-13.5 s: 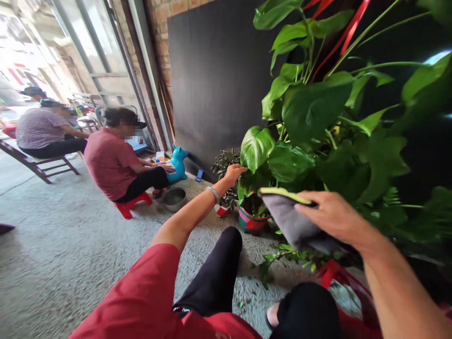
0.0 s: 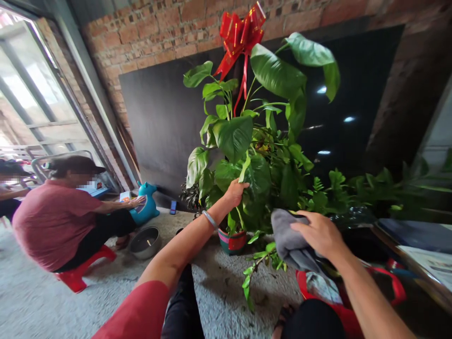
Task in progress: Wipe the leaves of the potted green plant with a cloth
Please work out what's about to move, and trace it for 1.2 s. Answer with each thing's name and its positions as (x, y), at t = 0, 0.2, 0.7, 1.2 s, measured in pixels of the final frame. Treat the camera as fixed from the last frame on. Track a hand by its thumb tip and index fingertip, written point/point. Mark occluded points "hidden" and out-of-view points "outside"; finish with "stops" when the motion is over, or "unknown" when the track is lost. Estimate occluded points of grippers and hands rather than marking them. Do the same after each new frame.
gray and yellow-green cloth: (291, 240) (311, 154) (274, 182) (237, 209)
left hand: (253, 184)/(250, 180) (253, 186)/(251, 181) (249, 211)/(250, 207) (223, 182)/(220, 184)
right hand: (293, 215)/(292, 210) (310, 172)/(314, 165) unknown

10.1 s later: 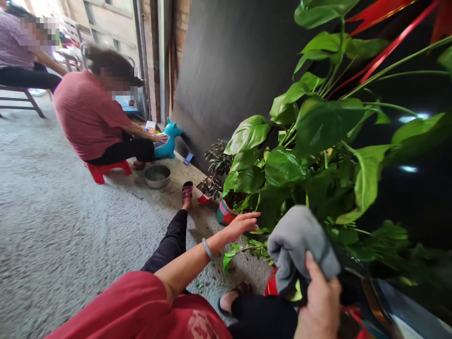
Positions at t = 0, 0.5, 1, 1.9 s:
gray and yellow-green cloth: (299, 245) (291, 237) (256, 206) (249, 211)
left hand: (258, 222)/(261, 216) (246, 204)/(257, 213) (244, 206)/(256, 212) (236, 205)/(251, 210)
right hand: (304, 246)/(308, 245) (296, 231)/(298, 230) (262, 207)/(261, 197) (260, 203)/(261, 203)

